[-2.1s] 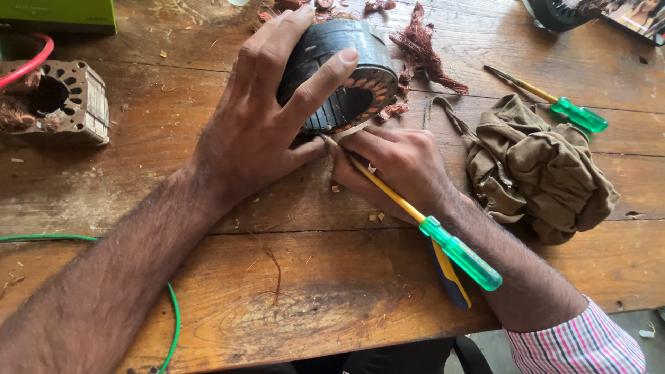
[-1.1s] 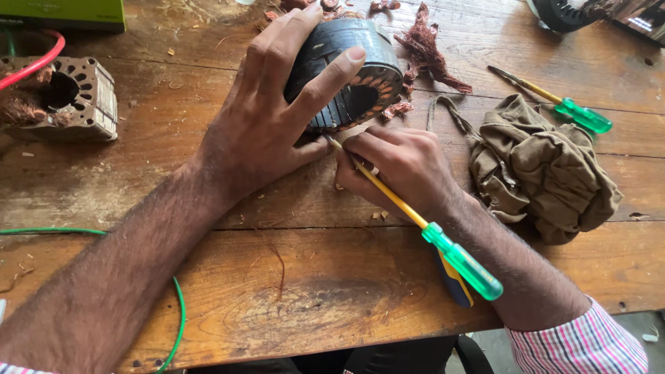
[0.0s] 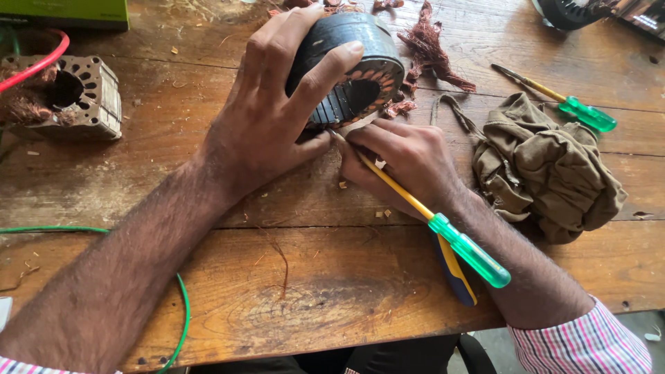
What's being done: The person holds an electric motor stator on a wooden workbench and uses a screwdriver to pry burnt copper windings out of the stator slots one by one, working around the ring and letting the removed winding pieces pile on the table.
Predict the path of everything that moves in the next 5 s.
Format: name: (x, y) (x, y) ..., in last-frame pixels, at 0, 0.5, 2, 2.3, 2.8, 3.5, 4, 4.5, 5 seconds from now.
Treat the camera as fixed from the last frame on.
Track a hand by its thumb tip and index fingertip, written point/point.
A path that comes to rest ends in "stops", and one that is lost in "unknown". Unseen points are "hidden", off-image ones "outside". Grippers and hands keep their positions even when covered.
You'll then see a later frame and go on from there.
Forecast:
round dark motor stator with copper windings: (345, 69) (345, 68) (327, 71) (323, 71) (326, 70) (331, 70) (332, 71) (331, 69) (341, 68)
long screwdriver with green handle and yellow shaft: (426, 213) (420, 206) (412, 232) (416, 231) (427, 235) (422, 213) (422, 213) (420, 215) (415, 210)
left hand: (342, 133)/(344, 56) (343, 132)/(345, 55) (308, 136)/(323, 97) (318, 145)/(298, 114) (326, 138)/(298, 116) (322, 129)/(310, 110) (318, 129)/(304, 109) (320, 134)/(310, 108) (329, 131)/(319, 107)
right hand: (345, 154)/(351, 145) (340, 147)/(344, 141) (343, 152)/(366, 166) (346, 151)/(366, 165) (356, 152)/(369, 160) (351, 143)/(361, 140) (350, 144)/(359, 142) (345, 145)/(353, 141) (346, 156)/(347, 139)

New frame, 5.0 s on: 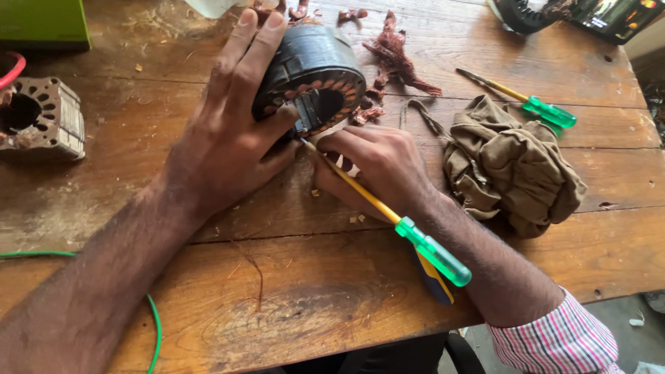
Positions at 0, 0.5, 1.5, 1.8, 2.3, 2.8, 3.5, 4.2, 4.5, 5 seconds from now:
long screwdriver with green handle and yellow shaft: (390, 214) (403, 203) (402, 200) (406, 196) (406, 193) (401, 196) (398, 204) (366, 226) (372, 230) (396, 204)
left hand: (302, 141)/(291, 117) (301, 140)/(286, 119) (301, 136)/(290, 112) (301, 138)/(286, 115) (299, 135)/(292, 110) (300, 139)/(285, 115) (302, 142)/(284, 121) (300, 137)/(291, 110) (301, 145)/(295, 113) (307, 141)/(306, 109)
right hand: (319, 164)/(319, 147) (322, 161)/(323, 148) (322, 161)/(319, 147) (323, 160)/(318, 146) (323, 159)/(318, 142) (319, 158)/(316, 142) (321, 157)/(320, 146) (311, 159)/(313, 144) (314, 161)/(316, 152) (322, 151)/(321, 141)

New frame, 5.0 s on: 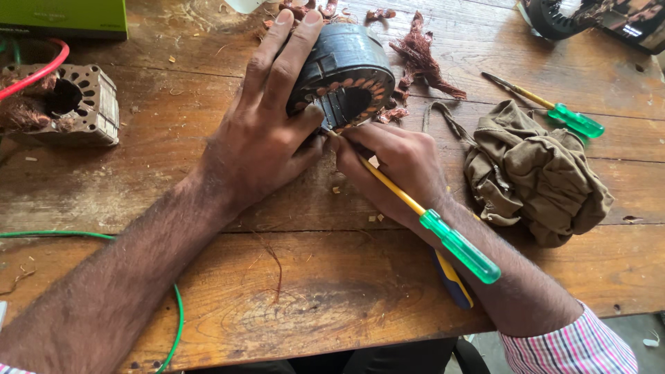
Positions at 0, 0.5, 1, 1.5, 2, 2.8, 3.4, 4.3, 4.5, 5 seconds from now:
round dark motor stator with copper windings: (341, 77) (340, 75) (339, 75) (339, 74) (324, 78) (322, 80) (333, 76) (341, 75) stops
long screwdriver with green handle and yellow shaft: (415, 206) (419, 189) (420, 197) (420, 187) (402, 186) (402, 181) (413, 189) (414, 203) (412, 201) (402, 203)
left hand: (329, 139)/(329, 107) (326, 132)/(330, 108) (332, 128)/(321, 102) (330, 135)/(323, 111) (319, 144)/(309, 113) (316, 142)/(307, 114) (324, 134)/(316, 105) (324, 130)/(321, 104) (326, 131)/(326, 102) (332, 134)/(325, 108)
right hand: (343, 149)/(343, 139) (337, 140)/(340, 127) (341, 140)/(344, 132) (340, 136)/(338, 130) (328, 141)/(334, 131) (326, 141)/(332, 128) (333, 141)/(336, 125) (337, 155)/(336, 134) (336, 151)/(335, 131) (334, 148)/(328, 127)

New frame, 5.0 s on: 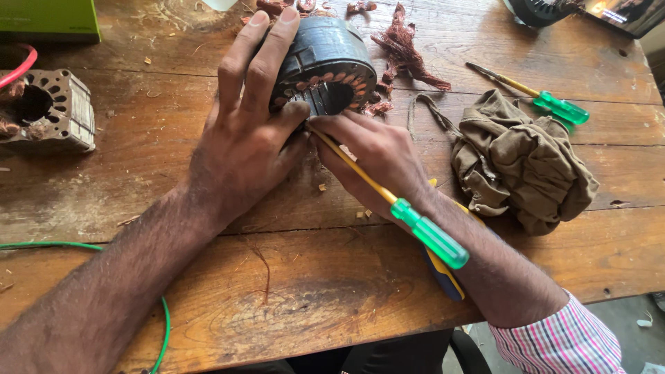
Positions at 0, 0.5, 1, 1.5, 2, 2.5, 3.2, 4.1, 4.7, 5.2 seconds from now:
round dark motor stator with copper windings: (322, 70) (322, 70) (322, 70) (311, 74) (309, 75) (312, 74) (322, 73) (314, 74) stops
long screwdriver with green handle and yellow shaft: (390, 197) (395, 207) (402, 191) (384, 194) (369, 211) (369, 214) (396, 199) (360, 209) (366, 206) (367, 208)
left hand: (316, 131)/(307, 105) (309, 127)/(303, 101) (311, 133)/(308, 100) (312, 136)/(295, 108) (306, 139)/(290, 108) (305, 129)/(292, 100) (310, 127)/(297, 104) (307, 137)/(306, 95) (308, 131)/(313, 102) (311, 138)/(314, 95)
right hand: (319, 145)/(312, 124) (322, 149)/(320, 129) (320, 140)/(319, 123) (311, 145)/(314, 126) (305, 146)/(310, 129) (303, 146)/(311, 129) (320, 145)/(322, 129) (316, 138)/(319, 107) (315, 138)/(322, 112) (321, 133)/(317, 113)

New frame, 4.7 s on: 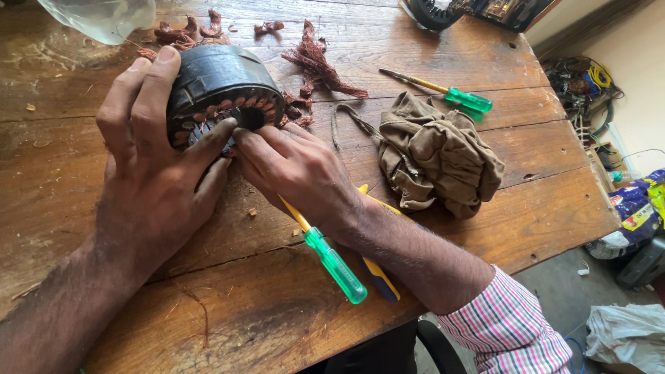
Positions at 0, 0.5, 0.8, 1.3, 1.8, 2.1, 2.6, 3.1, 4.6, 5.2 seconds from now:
long screwdriver with green handle and yellow shaft: (302, 221) (303, 223) (303, 240) (328, 233) (340, 222) (337, 216) (327, 211) (327, 211) (308, 212) (318, 215)
left hand: (231, 156)/(230, 127) (236, 162)/(230, 119) (231, 157)/(229, 122) (229, 153)/(212, 143) (221, 161)/(211, 134) (223, 160)/(213, 131) (228, 157)/(217, 136) (233, 155)/(213, 140) (228, 163)/(210, 121) (223, 152)/(213, 132)
right hand: (240, 162)/(240, 136) (244, 156)/(233, 137) (237, 167)/(243, 152) (244, 158)/(252, 158) (269, 181)/(248, 159) (259, 180)/(254, 166) (254, 181)/(244, 160) (256, 182)/(242, 161) (244, 155)/(228, 140) (252, 158)/(250, 142)

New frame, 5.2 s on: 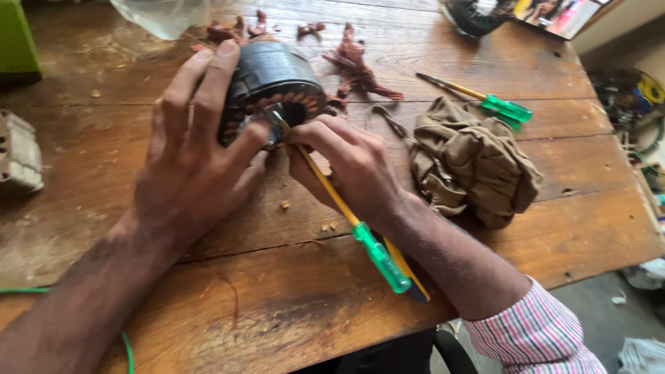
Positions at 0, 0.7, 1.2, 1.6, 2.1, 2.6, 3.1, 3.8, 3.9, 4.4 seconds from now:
long screwdriver with green handle and yellow shaft: (348, 214) (342, 199) (339, 192) (330, 197) (341, 210) (357, 218) (363, 211) (362, 204) (356, 203) (367, 217)
left hand: (262, 147)/(255, 127) (260, 150)/(246, 108) (263, 157)/(238, 117) (273, 156)/(241, 115) (263, 149)/(260, 104) (276, 155)/(260, 108) (280, 151)/(258, 111) (272, 145)/(254, 113) (271, 145)/(255, 115) (265, 148)/(249, 126)
right hand: (290, 153)/(289, 138) (284, 168)/(277, 147) (280, 159)/(271, 139) (274, 155)/(261, 131) (289, 158)/(280, 141) (296, 183)/(283, 166) (302, 174)/(288, 159) (297, 170)/(286, 155) (290, 161)/(279, 148) (305, 184)/(292, 173)

